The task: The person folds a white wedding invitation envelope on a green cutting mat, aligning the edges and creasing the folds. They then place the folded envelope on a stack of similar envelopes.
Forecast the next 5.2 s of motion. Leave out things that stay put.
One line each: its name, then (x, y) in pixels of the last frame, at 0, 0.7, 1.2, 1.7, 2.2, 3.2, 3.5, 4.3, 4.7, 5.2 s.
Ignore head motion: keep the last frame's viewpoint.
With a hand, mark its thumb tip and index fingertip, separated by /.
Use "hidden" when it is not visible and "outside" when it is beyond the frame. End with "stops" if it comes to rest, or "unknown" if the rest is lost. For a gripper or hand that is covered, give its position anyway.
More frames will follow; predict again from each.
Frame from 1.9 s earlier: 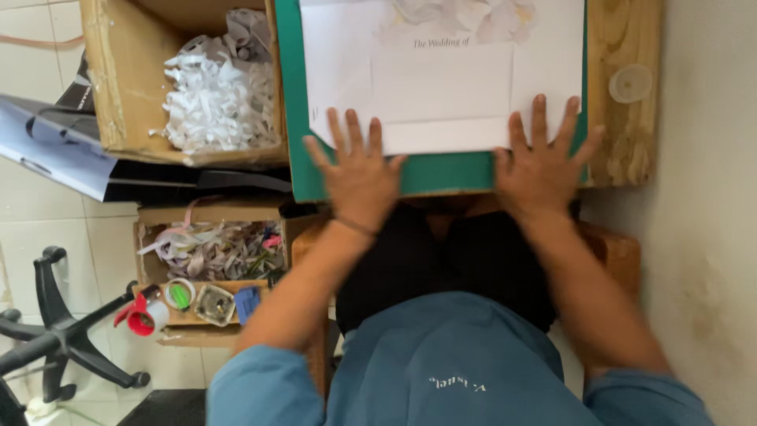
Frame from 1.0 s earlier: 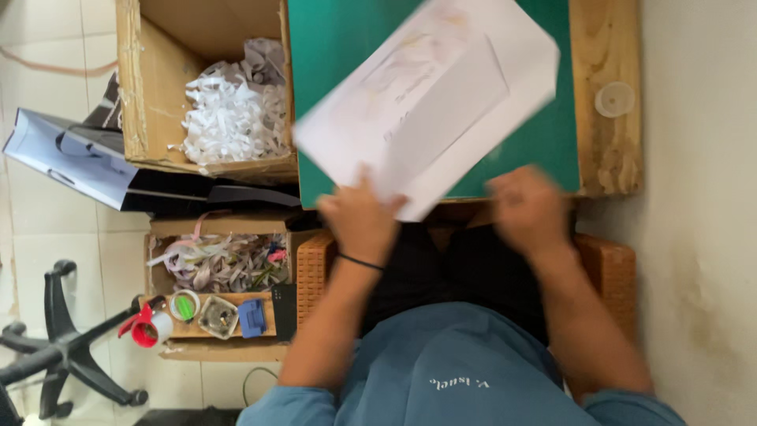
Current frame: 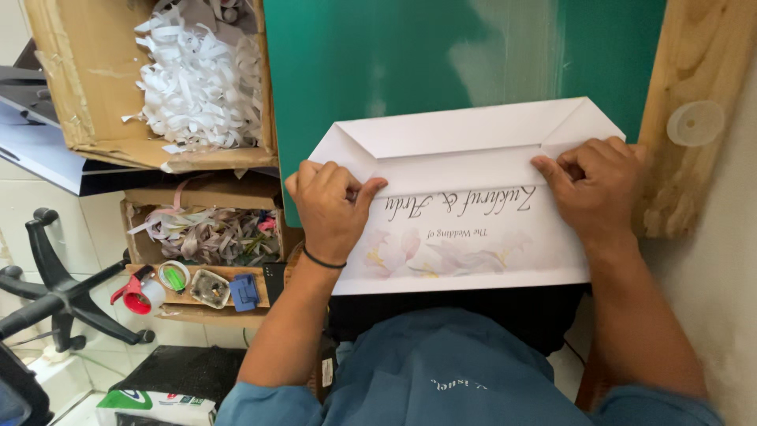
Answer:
white wedding invitation envelope: (461, 199) (457, 189) (463, 171) (466, 179) (493, 78) (521, 76) (520, 75) (447, 172) (439, 172) (431, 182)
round translucent plastic lid: (695, 123) (695, 123) (695, 123) hidden hidden hidden outside (707, 116) stops
left hand: (388, 182)/(356, 195) (385, 169)/(372, 154) (456, 153)/(349, 131) (399, 145)/(399, 98) (453, 133)/(428, 44) (450, 179)/(394, 81) (431, 175)/(372, 104) (432, 73)/(434, 17) (421, 76)/outside (420, 82)/(409, 2)
right hand: (532, 162)/(564, 177) (534, 151)/(563, 135) (486, 133)/(580, 89) (673, 103)/(680, 81) (487, 213)/(474, 190) (453, 167)/(433, 147) (406, 12)/outside (476, 53)/outside (454, 42)/outside (443, 134)/(441, 53)

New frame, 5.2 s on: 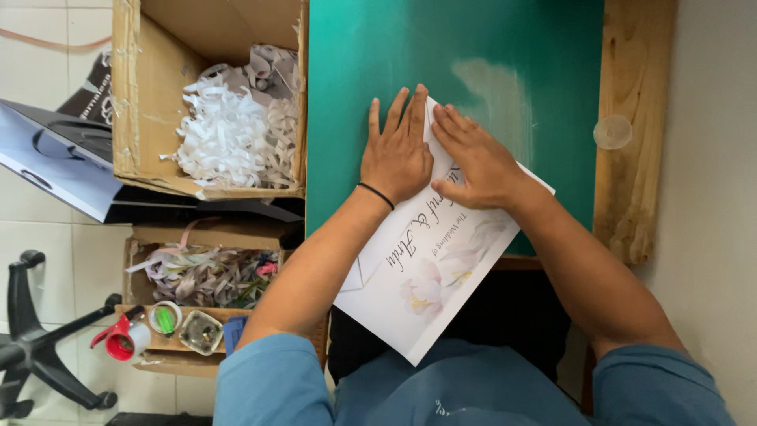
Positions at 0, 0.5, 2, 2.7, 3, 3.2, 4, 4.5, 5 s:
white wedding invitation envelope: (432, 227) (433, 228) (408, 227) (453, 134) (447, 216) (455, 217) (471, 213) (467, 218) (408, 135)
round translucent plastic lid: (613, 131) (613, 131) (613, 131) (613, 131) (613, 131) (613, 131) (613, 131) (613, 131) (631, 181)
left hand: (423, 147)/(417, 89) (435, 128)/(427, 99) (443, 132)/(460, 107) (361, 219)/(348, 220) (459, 160)/(435, 110) (460, 143)/(438, 73) (454, 193)/(458, 126) (400, 241)/(356, 203) (472, 159)/(460, 123)
right hand: (442, 188)/(440, 126) (473, 214)/(487, 157) (455, 173)/(445, 164) (543, 183)/(549, 163) (469, 180)/(485, 140) (474, 170)/(477, 126) (459, 160)/(475, 101) (468, 149)/(474, 98) (591, 183)/(607, 158)

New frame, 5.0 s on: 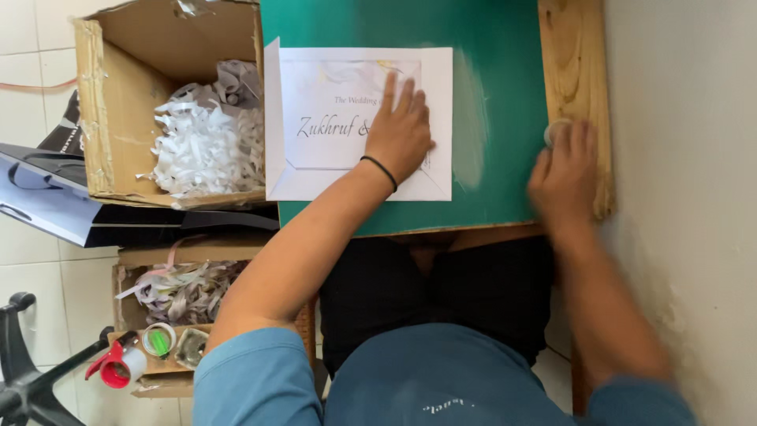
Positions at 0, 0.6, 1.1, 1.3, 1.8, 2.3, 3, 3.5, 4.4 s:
white wedding invitation envelope: (362, 123) (360, 129) (360, 129) (360, 128) outside outside outside stops
round translucent plastic lid: (559, 134) (453, 48) (442, 43) (467, 178) (503, 119) (501, 120) (455, 153) (443, 160) (439, 161)
left hand: (432, 145)/(417, 112) (427, 158)/(427, 121) (429, 162)/(429, 120) (431, 163)/(436, 124) outside outside (440, 174)/(440, 140) (448, 180)/(442, 140) (444, 179)/(439, 144)
right hand: (540, 151)/(550, 126) (444, 64)/(449, 69) (436, 55)/(437, 55) (451, 190)/(443, 177) (492, 134)/(490, 118) (487, 136)/(486, 120) (452, 163)/(458, 153) (444, 187)/(444, 161) (444, 182)/(448, 168)

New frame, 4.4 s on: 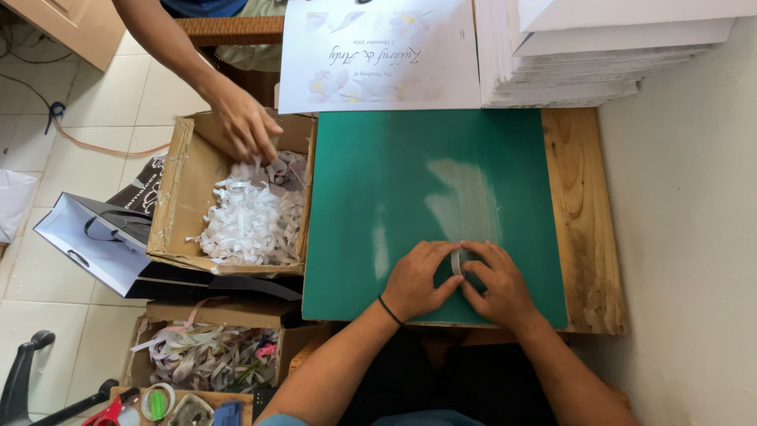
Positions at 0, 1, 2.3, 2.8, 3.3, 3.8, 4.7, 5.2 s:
left hand: (461, 278)/(458, 246) (461, 279)/(457, 247) (462, 281)/(458, 248) (462, 284)/(459, 249) (462, 282)/(457, 250) (460, 277)/(456, 248) (462, 281)/(447, 267) (462, 281)/(447, 267)

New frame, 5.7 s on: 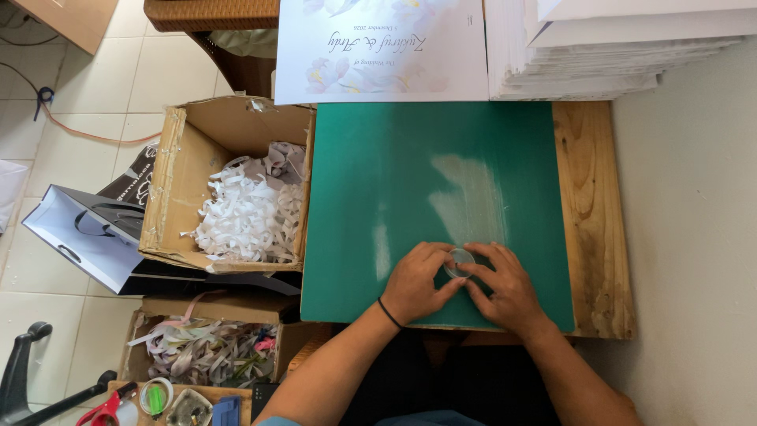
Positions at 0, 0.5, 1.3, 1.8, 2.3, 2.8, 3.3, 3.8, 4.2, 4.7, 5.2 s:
round translucent plastic lid: (459, 263) (459, 264) (462, 264) (462, 264) (460, 265) (461, 265) (474, 262) (523, 236) stops
left hand: (464, 281)/(451, 266) (465, 281)/(452, 268) (465, 283)/(454, 269) (465, 282)/(455, 268) (463, 283)/(454, 270) (464, 283)/(455, 264) (461, 283)/(456, 249) (463, 280)/(461, 259) stops
right hand: (463, 282)/(460, 266) (464, 283)/(462, 266) (465, 284)/(461, 269) (466, 284)/(460, 269) (464, 285)/(460, 270) (464, 283)/(460, 267) (477, 279)/(477, 265) (512, 253)/(523, 246) stops

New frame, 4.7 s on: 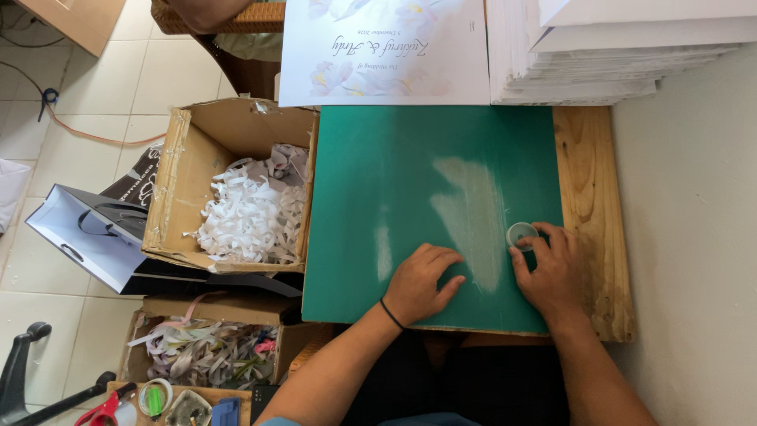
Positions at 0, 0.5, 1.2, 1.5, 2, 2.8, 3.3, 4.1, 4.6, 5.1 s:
round translucent plastic lid: (522, 237) (522, 236) (470, 266) stops
right hand: (513, 252)/(522, 246) (514, 253)/(522, 246) (469, 282)/(473, 268) (469, 281)/(475, 269) (467, 281)/(471, 270) stops

